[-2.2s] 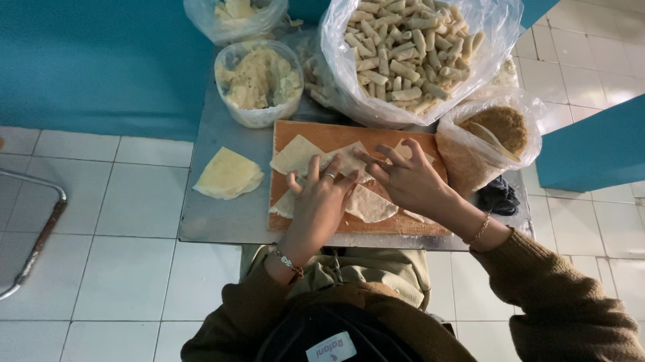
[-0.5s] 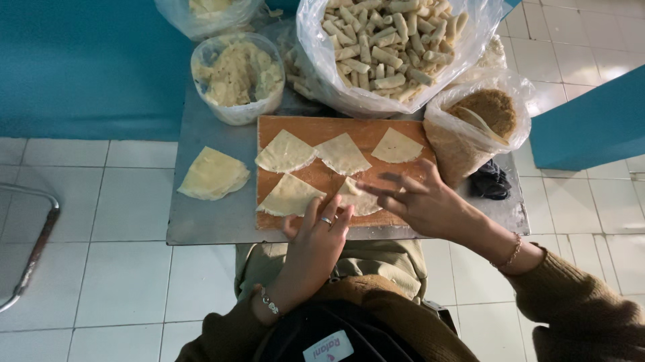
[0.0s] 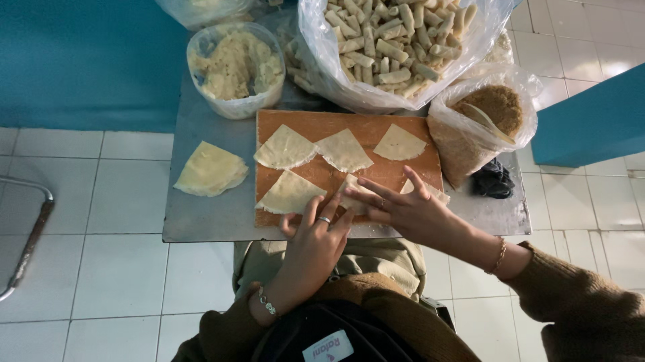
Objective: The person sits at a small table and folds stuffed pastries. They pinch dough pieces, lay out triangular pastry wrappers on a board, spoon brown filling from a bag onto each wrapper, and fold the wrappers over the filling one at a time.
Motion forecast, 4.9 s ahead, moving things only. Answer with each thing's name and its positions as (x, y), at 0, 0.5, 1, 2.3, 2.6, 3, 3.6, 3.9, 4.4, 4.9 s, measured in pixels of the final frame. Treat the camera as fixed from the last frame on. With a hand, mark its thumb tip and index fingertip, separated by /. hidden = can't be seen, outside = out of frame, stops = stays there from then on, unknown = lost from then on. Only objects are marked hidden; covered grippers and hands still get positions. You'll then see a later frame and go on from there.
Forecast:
left hand: (345, 231)/(350, 209) (347, 231)/(354, 207) (348, 230)/(353, 213) (315, 225)/(312, 201) (294, 214)/(304, 198) (297, 223)/(304, 208) (303, 227)/(309, 212) (306, 223)/(308, 207) (306, 226)/(307, 209) (326, 223)/(325, 199)
right hand: (382, 221)/(355, 212) (386, 201)/(372, 187) (384, 234)/(350, 212) (321, 215)/(314, 184) (344, 195)/(325, 178) (334, 203)/(309, 191) (338, 204)/(329, 191) (337, 196)/(320, 192) (331, 198)/(321, 189) (396, 183)/(382, 164)

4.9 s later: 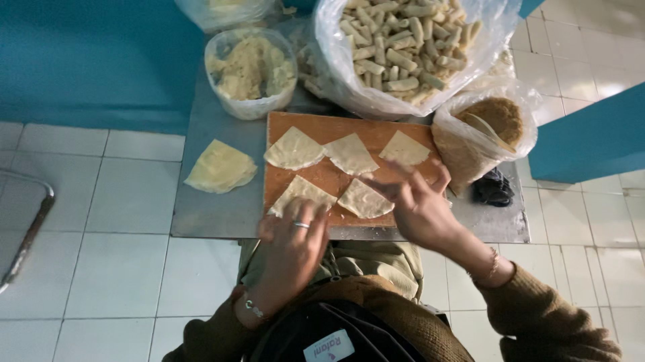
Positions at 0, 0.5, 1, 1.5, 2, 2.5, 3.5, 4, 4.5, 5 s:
left hand: (325, 227)/(325, 204) (341, 235)/(346, 214) (368, 227)/(374, 208) (398, 224)/(404, 206) (402, 223)/(411, 203) (407, 222)/(415, 205) (397, 176)/(399, 156) (388, 177)/(396, 164) (396, 170)/(401, 151) (391, 174)/(400, 156)
right hand: (394, 191)/(381, 172) (364, 244)/(359, 204) (451, 206)/(463, 156) (426, 226)/(410, 188) (422, 214)/(413, 200) (437, 207)/(427, 197) (411, 162)/(410, 135) (411, 168)/(402, 133) (412, 160)/(421, 120) (424, 161)/(415, 145)

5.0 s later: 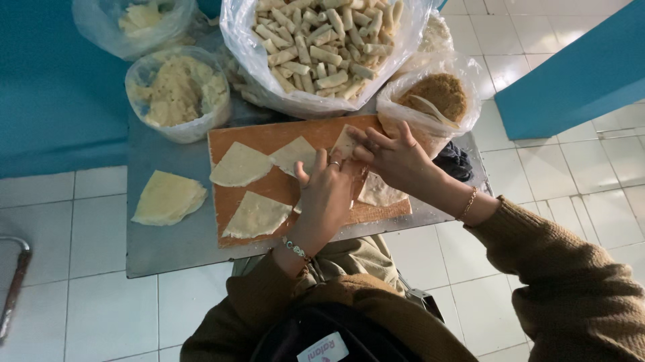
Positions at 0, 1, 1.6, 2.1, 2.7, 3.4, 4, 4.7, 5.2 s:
left hand: (345, 182)/(349, 164) (363, 221)/(369, 205) (363, 220)/(371, 204) (375, 221)/(381, 200) (285, 210)/(286, 199) (266, 202)/(267, 188) (268, 199)/(268, 188) (245, 194)/(245, 183) (247, 193)/(250, 184)
right hand: (376, 161)/(364, 148) (404, 209)/(388, 198) (411, 212)/(396, 202) (433, 212)/(442, 182) (230, 118)/(199, 99) (258, 114)/(249, 77) (254, 124)/(250, 89) (286, 148)/(249, 114) (463, 117)/(480, 121)

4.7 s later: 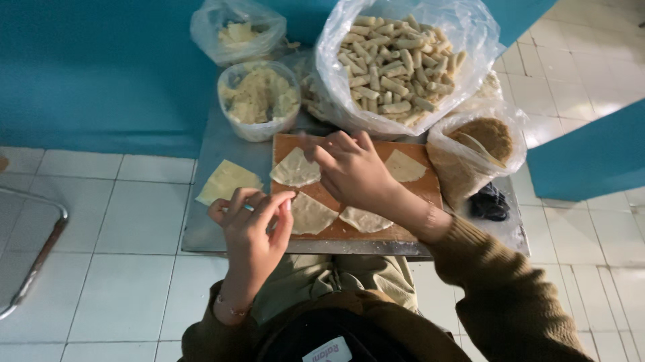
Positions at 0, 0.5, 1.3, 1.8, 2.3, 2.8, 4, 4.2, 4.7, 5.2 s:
small cream plastic spoon: (477, 147) (477, 147) (481, 151) (506, 142) (402, 209) (397, 210) (400, 208) (421, 208) (452, 216) (454, 214)
left hand: (289, 204)/(292, 195) (289, 204)/(294, 197) (290, 196)/(297, 190) (301, 197)/(307, 190) (344, 229)/(354, 213) (349, 238)/(364, 217) (342, 239)/(358, 221) (345, 238)/(360, 220) (395, 235)/(415, 219) (401, 239)/(415, 220)
right hand: (325, 173)/(304, 141) (480, 172)/(496, 179) (484, 153)/(484, 152) (530, 152)/(526, 161) (422, 215)/(423, 214) (415, 218)/(416, 214) (418, 217)/(422, 215) (439, 218)/(441, 217) (467, 227)/(468, 228) (468, 226)/(470, 229)

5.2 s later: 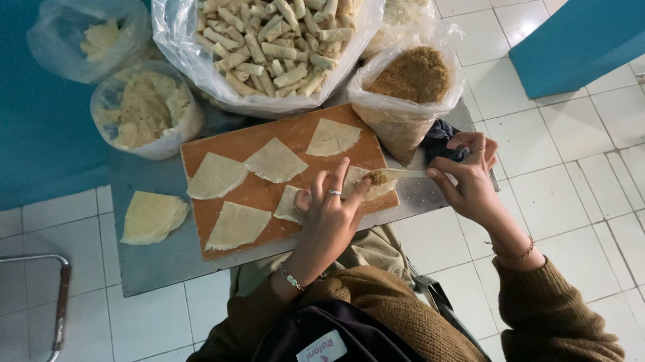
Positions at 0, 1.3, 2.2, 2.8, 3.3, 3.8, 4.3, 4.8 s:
small cream plastic spoon: (398, 174) (372, 143) (340, 130) (307, 159) (302, 160) (312, 154) (417, 82) (419, 80)
left hand: (360, 209)/(368, 185) (334, 199)/(336, 183) (278, 192)/(278, 177) (270, 183)/(266, 183) (267, 173)/(264, 169) (262, 167)/(265, 157) (275, 173)/(272, 172) (272, 175)/(270, 172)
right hand: (427, 174)/(431, 176) (402, 142)/(405, 140) (369, 127)/(380, 131) (334, 170)/(337, 173) (330, 180)/(327, 173) (340, 166)/(337, 168) (440, 84)/(448, 87) (450, 77)/(452, 74)

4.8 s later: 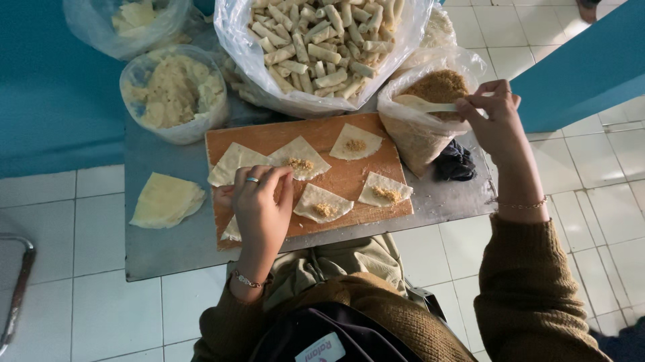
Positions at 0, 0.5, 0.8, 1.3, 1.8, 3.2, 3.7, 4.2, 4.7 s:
small cream plastic spoon: (429, 106) (393, 134) (335, 154) (330, 156) (331, 154) (436, 103) (409, 123) (275, 149) (269, 145)
left hand: (291, 175)/(289, 172) (272, 183)/(270, 177) (252, 187)/(250, 181) (243, 188)/(242, 182) (243, 187)/(241, 179) (243, 184)/(243, 178) (229, 184)/(229, 178) (218, 187)/(226, 166) (234, 183)/(242, 158)
right hand: (457, 106)/(458, 104) (430, 136)/(430, 133) (363, 158)/(372, 157) (357, 165)/(362, 163) (361, 163)/(362, 161) (468, 102)/(467, 109) (446, 122)/(447, 131) (304, 135)/(313, 136) (296, 134)/(302, 132)

